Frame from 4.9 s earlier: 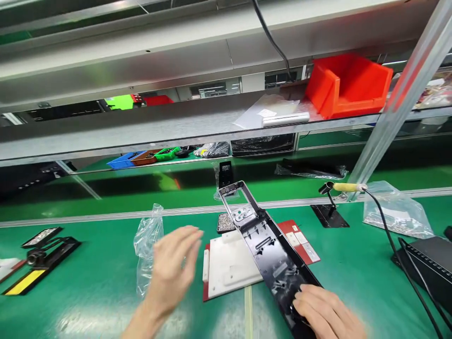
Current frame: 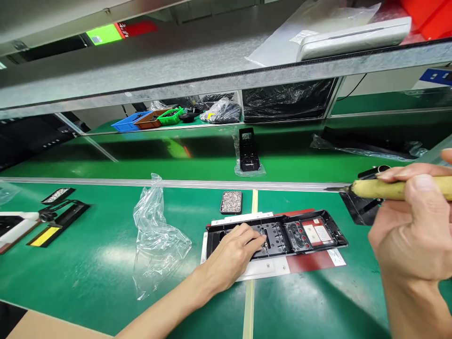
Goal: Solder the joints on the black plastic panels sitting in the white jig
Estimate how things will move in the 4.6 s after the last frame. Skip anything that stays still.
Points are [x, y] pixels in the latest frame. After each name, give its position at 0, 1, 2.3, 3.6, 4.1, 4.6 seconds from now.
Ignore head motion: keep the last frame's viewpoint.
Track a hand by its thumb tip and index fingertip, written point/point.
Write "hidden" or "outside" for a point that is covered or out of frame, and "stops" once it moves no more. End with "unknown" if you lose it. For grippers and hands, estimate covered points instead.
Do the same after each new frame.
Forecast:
yellow-handled soldering iron: [388, 189] [294, 232] [290, 227] [296, 225] stops
left hand: [257, 246]/[268, 241] [217, 226]/[223, 220] [223, 219]/[227, 213] [248, 203]/[250, 205] [278, 225]/[281, 229] [274, 223]/[281, 227]
right hand: [405, 172]/[447, 150] [311, 196]/[311, 223] [289, 202]/[290, 225] [302, 202]/[300, 217] stops

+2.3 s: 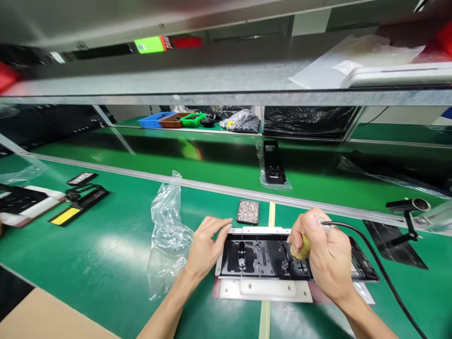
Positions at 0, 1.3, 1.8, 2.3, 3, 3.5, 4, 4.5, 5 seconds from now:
yellow-handled soldering iron: [302, 247] [309, 245] [313, 248] [310, 248] [308, 248] [308, 250] [308, 250] [307, 248] [305, 247]
left hand: [228, 226]/[233, 220] [255, 213]/[256, 216] [285, 242]/[287, 247] [281, 239]/[287, 244] [266, 231]/[276, 229] [245, 206]/[248, 209] [246, 207]/[250, 211] [248, 207]/[250, 210] [262, 259]/[262, 264]
right hand: [304, 219]/[301, 244] [319, 222]/[314, 238] [323, 223]/[317, 239] [321, 223]/[315, 239] [318, 225]/[313, 240] [316, 227]/[312, 241] [315, 227]/[312, 242] [317, 225]/[312, 238] [312, 223]/[305, 242]

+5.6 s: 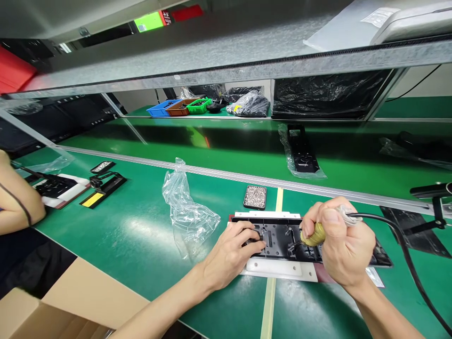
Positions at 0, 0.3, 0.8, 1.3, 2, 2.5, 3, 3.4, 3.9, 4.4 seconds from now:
left hand: [254, 245]/[267, 245] [252, 248]/[266, 245] [251, 197]/[254, 197] [249, 196]/[250, 203] [259, 222]/[261, 227] [262, 229]/[264, 229] [259, 238]/[265, 230] [258, 236]/[264, 228] [247, 215]/[254, 211] [241, 212]/[248, 209]
right hand: [322, 211]/[314, 230] [322, 211]/[314, 229] [318, 214]/[314, 228] [317, 216]/[314, 230] [316, 214]/[308, 232] [317, 216]/[307, 233] [319, 215]/[308, 231] [317, 214]/[308, 232] [329, 211]/[325, 226] [324, 205]/[319, 221]

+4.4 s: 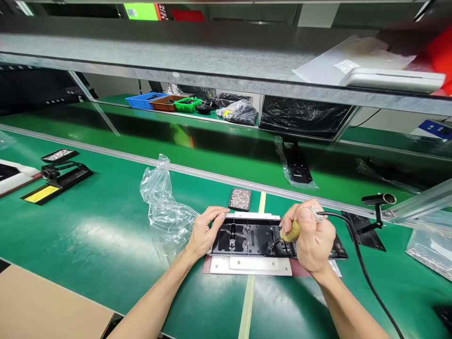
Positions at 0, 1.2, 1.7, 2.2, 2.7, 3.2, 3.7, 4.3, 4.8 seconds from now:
long black plastic panel: [274, 238] hidden hidden [262, 244] [281, 244] stops
yellow-handled soldering iron: [291, 231] [237, 202] [253, 217] [275, 236] [306, 239] [306, 246] [302, 246] stops
right hand: [299, 208]/[294, 223] [218, 193]/[227, 209] unknown

